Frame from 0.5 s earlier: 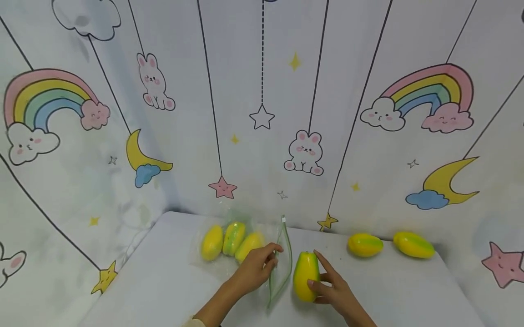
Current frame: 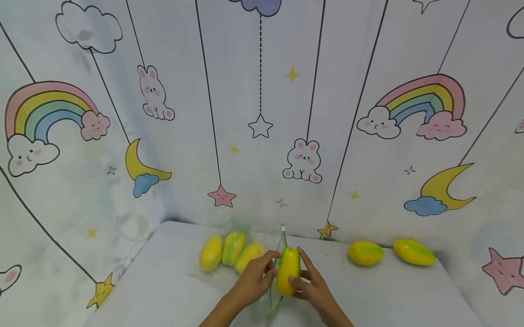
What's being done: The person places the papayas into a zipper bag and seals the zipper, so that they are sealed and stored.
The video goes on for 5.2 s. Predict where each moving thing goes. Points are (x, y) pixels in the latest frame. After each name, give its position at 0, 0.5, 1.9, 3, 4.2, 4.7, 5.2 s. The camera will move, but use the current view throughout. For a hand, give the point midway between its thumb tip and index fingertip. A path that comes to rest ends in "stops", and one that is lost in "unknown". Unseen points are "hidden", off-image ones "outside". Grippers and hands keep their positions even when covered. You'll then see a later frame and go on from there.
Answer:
yellow-green papaya: (288, 272) (283, 272) (274, 259) (278, 265) stops
yellow-green papaya: (365, 253) (365, 253) (365, 253) (363, 257) (366, 265) (342, 274) (316, 294)
left hand: (283, 266) (285, 261) (299, 284) (294, 293) (293, 287) (291, 282) (291, 280)
right hand: (294, 263) (284, 262) (286, 265) (361, 258) (368, 260) (344, 267) (318, 283)

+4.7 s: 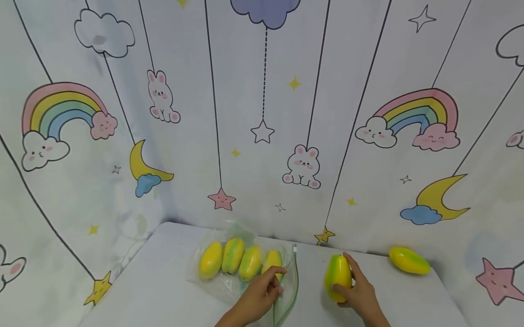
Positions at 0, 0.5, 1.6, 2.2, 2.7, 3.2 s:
yellow-green papaya: (338, 278) (312, 296) (292, 285) (287, 284) (265, 293) hidden
left hand: (288, 284) (287, 282) (297, 298) (297, 302) (301, 308) (302, 311)
right hand: (341, 272) (315, 287) (295, 287) (297, 300) (294, 304) unknown

